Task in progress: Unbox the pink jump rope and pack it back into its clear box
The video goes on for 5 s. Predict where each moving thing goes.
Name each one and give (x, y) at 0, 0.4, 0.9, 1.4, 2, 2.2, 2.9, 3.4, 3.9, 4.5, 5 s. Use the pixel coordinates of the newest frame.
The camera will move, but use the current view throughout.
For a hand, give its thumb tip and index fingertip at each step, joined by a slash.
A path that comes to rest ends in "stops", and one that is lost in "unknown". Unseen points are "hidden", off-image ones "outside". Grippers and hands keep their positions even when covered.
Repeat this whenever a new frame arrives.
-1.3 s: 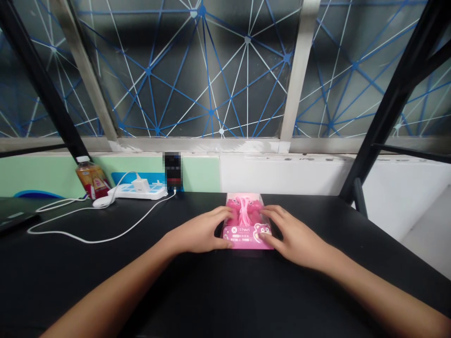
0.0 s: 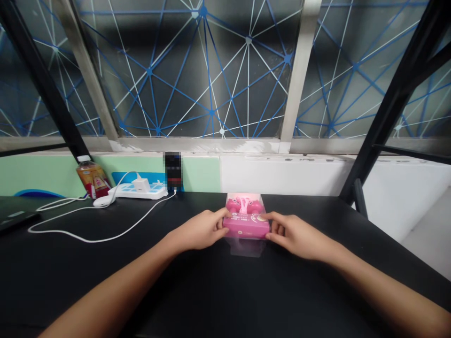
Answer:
pink jump rope: (245, 208) (246, 208) (244, 207) (244, 210) (244, 210) (244, 209) (244, 209) (244, 208) (244, 215) (244, 217) (246, 226)
pink and white cardboard insert: (246, 225) (247, 225) (245, 224) (245, 228) (246, 228) (245, 227) (245, 228) (244, 227) (243, 240) (242, 240) (244, 256)
left hand: (226, 231)/(232, 222) (228, 229)/(232, 224) (229, 228)/(231, 224) (234, 234)/(232, 227) (234, 231)/(231, 227) (234, 231)/(233, 225) (230, 228)/(235, 223) (228, 228)/(235, 221) (231, 227)/(235, 223) (228, 231)/(233, 224) (230, 220)/(233, 216)
right hand: (270, 236)/(261, 221) (267, 232)/(261, 221) (262, 255)/(256, 238) (265, 232)/(256, 226) (265, 232)/(257, 229) (266, 232)/(255, 232) (263, 242)/(265, 245) (263, 239)/(253, 228) (256, 256)/(254, 256) (262, 266)/(242, 254) (269, 303)/(255, 314)

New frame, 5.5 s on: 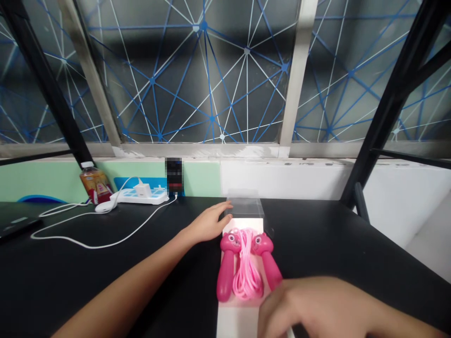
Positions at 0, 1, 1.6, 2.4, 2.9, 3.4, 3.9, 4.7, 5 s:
clear plastic box: (245, 210) (243, 211) (243, 211) (244, 206) (245, 208) (243, 206) (246, 215) (245, 221) (245, 221)
pink jump rope: (244, 243) (245, 261) (245, 263) (247, 248) (248, 254) (246, 246) (246, 236) (244, 223) (244, 221)
pink and white cardboard insert: (243, 272) (248, 299) (248, 299) (248, 287) (245, 297) (248, 286) (247, 270) (244, 247) (246, 241)
left hand: (231, 217)/(235, 208) (233, 248)/(228, 242) (232, 251)/(228, 240) (231, 227)/(232, 225) (227, 219)/(231, 210) (226, 223)/(229, 219) (229, 232)/(237, 228) (228, 231)/(235, 233) (232, 228)/(234, 231)

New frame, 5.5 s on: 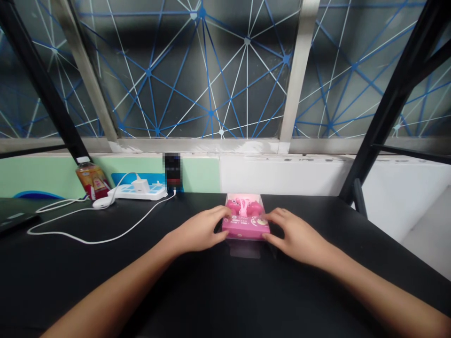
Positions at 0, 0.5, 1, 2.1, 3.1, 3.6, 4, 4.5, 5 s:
left hand: (228, 231)/(235, 221) (224, 234)/(233, 224) (227, 231)/(231, 226) stops
right hand: (267, 233)/(261, 218) (271, 241)/(260, 225) (265, 234)/(258, 230) (261, 252)/(255, 236) (263, 232)/(256, 228) (263, 234)/(256, 233) (264, 237)/(255, 236) (261, 243)/(264, 246) (262, 241)/(257, 239)

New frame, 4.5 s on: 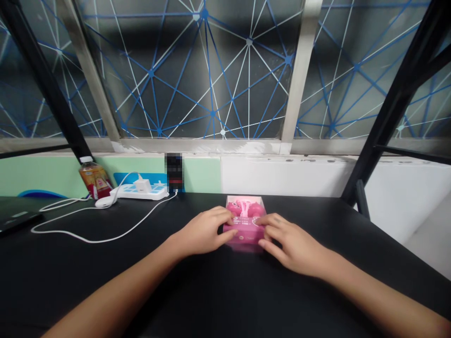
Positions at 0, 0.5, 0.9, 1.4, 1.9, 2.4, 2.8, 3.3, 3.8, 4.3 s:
clear plastic box: (246, 219) (245, 218) (246, 215) (248, 214) (249, 210) (249, 198) (248, 199) stops
pink jump rope: (245, 211) (243, 210) (246, 211) (247, 217) (248, 212) (254, 242) (253, 245) (252, 245) (255, 248) (250, 250)
pink and white cardboard insert: (245, 230) (244, 230) (245, 228) (245, 241) (247, 240) (251, 276) (255, 279) stops
left hand: (235, 232)/(234, 228) (225, 231)/(232, 228) (233, 226)/(238, 224) (234, 229)/(239, 225) (236, 218)/(241, 217) (237, 208)/(239, 203) (237, 210)/(240, 201) (243, 232)/(238, 225) (243, 238)/(239, 230) (240, 237)/(234, 231)
right hand: (263, 243)/(265, 246) (263, 242)/(259, 239) (263, 242)/(255, 234) (259, 250)/(256, 244) (269, 275)/(267, 281) outside (272, 236)/(266, 233) (270, 239)/(260, 224) (268, 236)/(266, 228) (264, 237)/(259, 228)

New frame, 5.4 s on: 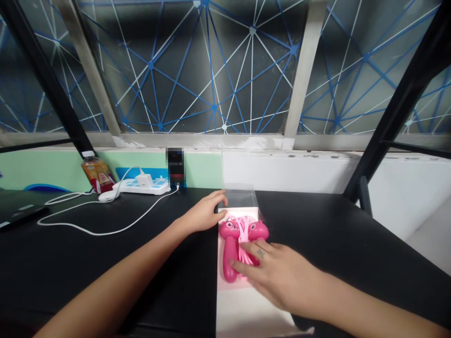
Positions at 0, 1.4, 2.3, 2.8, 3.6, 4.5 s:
clear plastic box: (239, 200) (248, 207) (248, 213) stops
pink jump rope: (243, 244) (247, 210) (247, 205) stops
pink and white cardboard insert: (245, 287) (247, 236) (248, 223) stops
left hand: (225, 212)/(228, 208) (231, 220)/(243, 215) (233, 227)/(239, 215) (229, 228)/(236, 221) (231, 227)/(234, 223) (230, 228)/(239, 220)
right hand: (252, 274)/(234, 263) (259, 287)/(244, 253) (269, 230)/(264, 217) (272, 234)/(265, 219) (263, 249)/(262, 237) (266, 230)/(256, 224)

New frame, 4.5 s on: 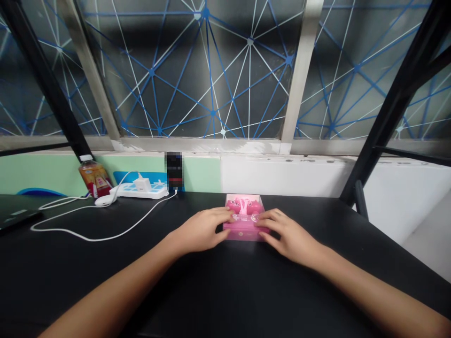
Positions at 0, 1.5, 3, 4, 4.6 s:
clear plastic box: (245, 217) (244, 213) (245, 202) stops
pink jump rope: (244, 209) (243, 216) (247, 250) (248, 245) (247, 237)
pink and white cardboard insert: (245, 227) (243, 244) (250, 285) (248, 285) (248, 272)
left hand: (229, 232)/(238, 224) (232, 225)/(238, 222) (234, 234)/(229, 231) (242, 236)/(237, 225) (228, 211)/(233, 204)
right hand: (264, 233)/(254, 228) (261, 276)/(253, 287) (264, 234)/(259, 228) (254, 284)/(238, 266) (254, 266)/(237, 256)

